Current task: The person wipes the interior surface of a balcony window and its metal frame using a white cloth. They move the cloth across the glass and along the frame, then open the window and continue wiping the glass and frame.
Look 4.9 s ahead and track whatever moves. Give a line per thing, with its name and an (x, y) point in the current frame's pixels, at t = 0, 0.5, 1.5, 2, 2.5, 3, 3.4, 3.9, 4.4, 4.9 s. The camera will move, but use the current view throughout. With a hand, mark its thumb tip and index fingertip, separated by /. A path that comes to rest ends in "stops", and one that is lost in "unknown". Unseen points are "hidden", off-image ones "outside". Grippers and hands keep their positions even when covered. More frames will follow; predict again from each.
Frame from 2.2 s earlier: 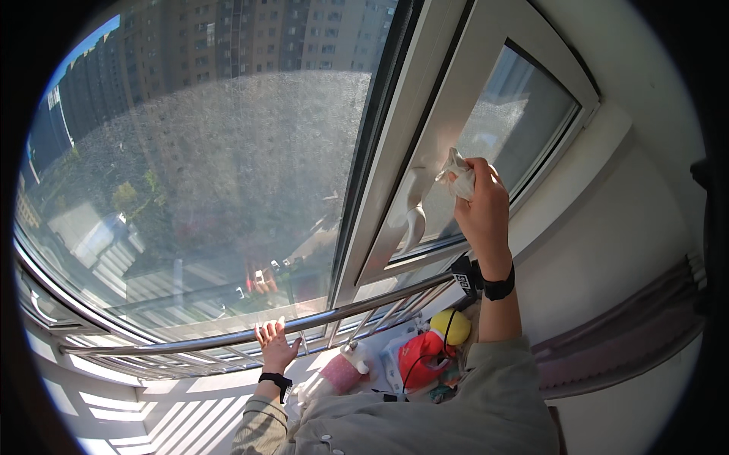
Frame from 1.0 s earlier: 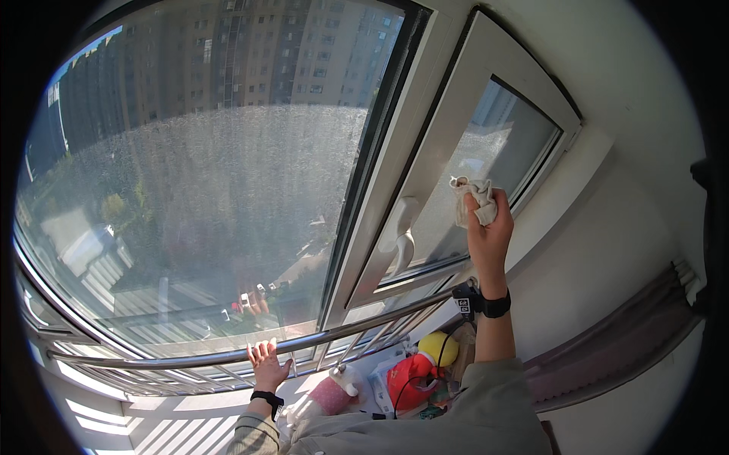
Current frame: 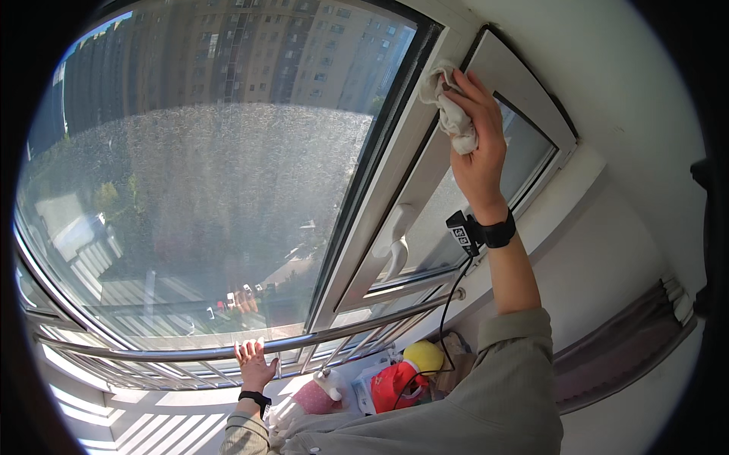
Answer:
white cloth: (450, 107) (426, 160) (350, 329) (309, 330) (404, 291) (458, 280) (352, 321) (435, 295) (385, 312) (361, 325)
left hand: (278, 361)/(261, 339) (277, 360)/(259, 340) (268, 364)/(253, 341) (261, 365)/(247, 340) (255, 366)/(241, 340) (246, 369)/(232, 345) (247, 367)/(233, 344) (251, 365)/(237, 343) (259, 366)/(244, 344) (270, 361)/(259, 341)
right hand: (446, 128)/(443, 107) (427, 189)/(424, 153) (359, 339)/(355, 326) (318, 328)/(324, 320) (399, 292)/(409, 287) (454, 279)/(455, 277) (358, 321)/(365, 311) (429, 305)/(434, 292) (390, 326)/(387, 313) (362, 336)/(361, 320)

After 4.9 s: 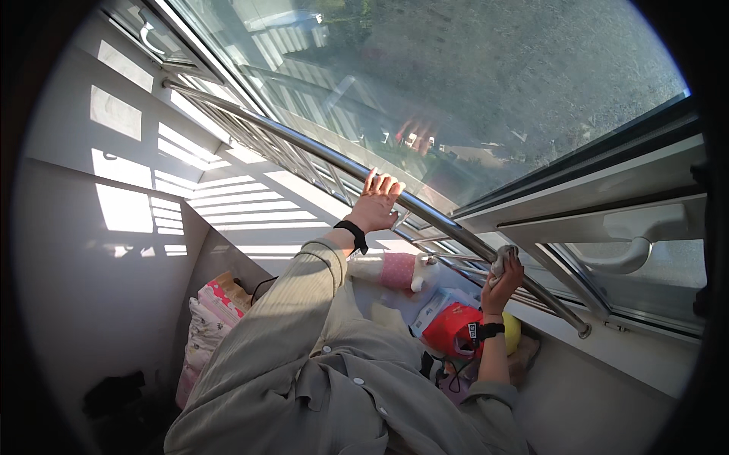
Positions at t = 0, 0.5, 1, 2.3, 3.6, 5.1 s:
white cloth: (502, 260) (415, 195) (291, 126) (342, 154) (238, 106) (189, 79)
left hand: (396, 212)/(403, 186) (354, 215)/(364, 185) (231, 302)/(229, 291) (248, 224)/(249, 213) (242, 228)/(241, 221) (206, 269)/(205, 266)
right hand: (493, 271)/(506, 257) (408, 211)/(415, 188) (292, 142)/(288, 117) (337, 163)/(338, 142) (246, 112)/(241, 98) (195, 89)/(190, 77)

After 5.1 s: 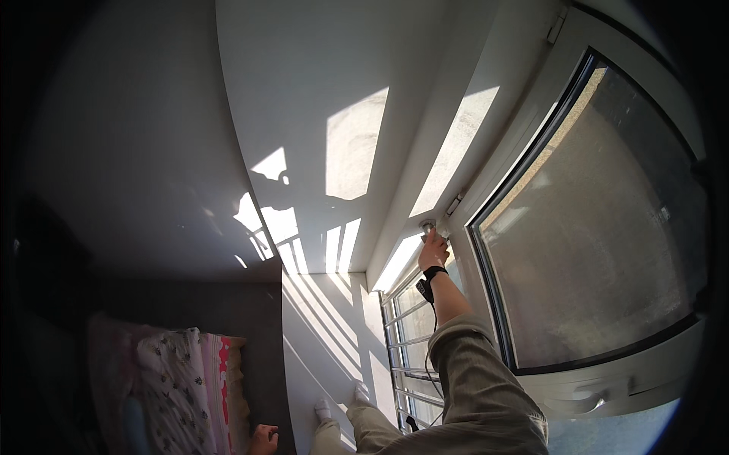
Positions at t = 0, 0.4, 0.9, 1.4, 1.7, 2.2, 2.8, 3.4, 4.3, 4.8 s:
white cloth: (434, 231) (444, 292) (471, 440) (463, 377) (459, 393) (465, 357) (664, 200) (636, 153) (636, 276) (543, 133)
left hand: (275, 434)/(275, 428) (287, 414)/(286, 408) (288, 396)/(290, 392) (358, 393)/(363, 381) (441, 412)/(438, 376) (473, 362)/(472, 348) (646, 206)/(680, 199) (625, 170)/(643, 146) (618, 277)/(647, 263) (539, 142)/(545, 121)
right hand: (426, 250)/(436, 230) (439, 307)/(446, 286) (457, 448)/(472, 434) (446, 386)/(458, 372) (455, 399)/(463, 383) (454, 422)/(474, 409) (444, 427)/(456, 427) stops

